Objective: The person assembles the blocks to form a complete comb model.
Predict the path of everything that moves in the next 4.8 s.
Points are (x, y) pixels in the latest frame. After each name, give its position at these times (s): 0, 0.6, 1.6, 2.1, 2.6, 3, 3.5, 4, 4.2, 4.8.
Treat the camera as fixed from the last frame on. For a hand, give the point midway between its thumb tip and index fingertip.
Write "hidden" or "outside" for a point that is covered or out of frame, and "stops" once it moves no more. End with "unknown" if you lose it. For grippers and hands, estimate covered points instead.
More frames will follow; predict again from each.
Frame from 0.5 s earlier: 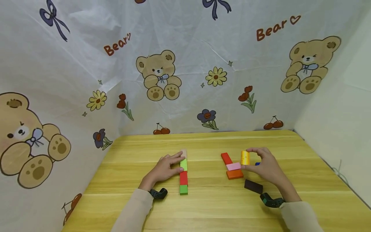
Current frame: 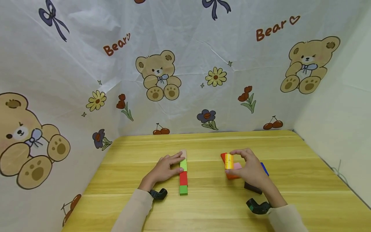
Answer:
yellow block: (229, 161) (213, 167) (187, 193) (183, 200) stops
right hand: (230, 163) (213, 170) (186, 195) (183, 204) (182, 206) (182, 206) (181, 204) (181, 205) (181, 204) (193, 186)

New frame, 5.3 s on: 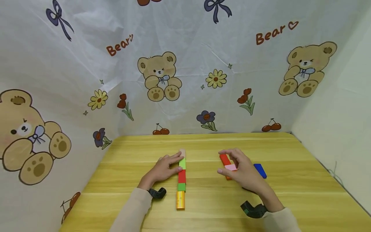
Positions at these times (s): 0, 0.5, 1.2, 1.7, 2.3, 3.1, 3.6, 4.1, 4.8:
blue block: (261, 170) (261, 170) (261, 170) (261, 170) (261, 170) (260, 170) (260, 169) (260, 164) (259, 151)
right hand: (221, 164) (254, 152) (266, 157) (264, 164) (261, 170) (260, 171) (260, 170) (260, 165) (260, 153)

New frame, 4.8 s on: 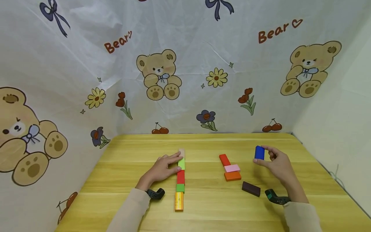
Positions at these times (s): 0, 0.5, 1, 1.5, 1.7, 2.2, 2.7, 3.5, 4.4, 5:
blue block: (260, 153) (256, 147) (227, 155) (199, 177) (193, 185) (182, 201) (179, 216) (178, 220) stops
right hand: (260, 154) (257, 147) (227, 155) (198, 177) (191, 186) (179, 204) (176, 221) stops

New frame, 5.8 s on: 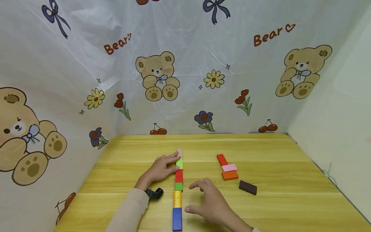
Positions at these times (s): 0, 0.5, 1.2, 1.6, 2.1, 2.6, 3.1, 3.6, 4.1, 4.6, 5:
dark brown block: (248, 188) (248, 188) (248, 188) (248, 188) (248, 188) (248, 187) (248, 186) (248, 181) (246, 171) (231, 157) (219, 150)
right hand: (189, 200) (211, 181) (242, 176) (247, 181) (249, 187) (249, 188) (249, 187) (250, 183) (248, 173) (232, 160) (220, 153)

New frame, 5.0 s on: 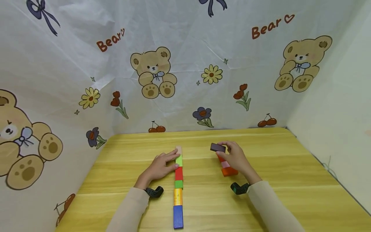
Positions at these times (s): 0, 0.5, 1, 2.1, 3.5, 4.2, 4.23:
dark brown block: (218, 148) (205, 146) (196, 147) (188, 148) stops
right hand: (220, 150) (206, 147) (197, 148) (190, 149) (191, 147) stops

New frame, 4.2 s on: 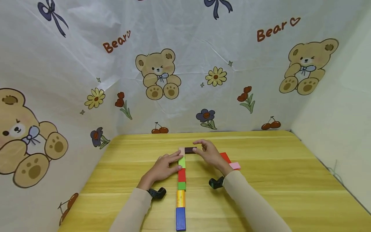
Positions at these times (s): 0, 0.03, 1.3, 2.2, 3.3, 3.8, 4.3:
right hand: (195, 148) (195, 147) (235, 159) (241, 174) stops

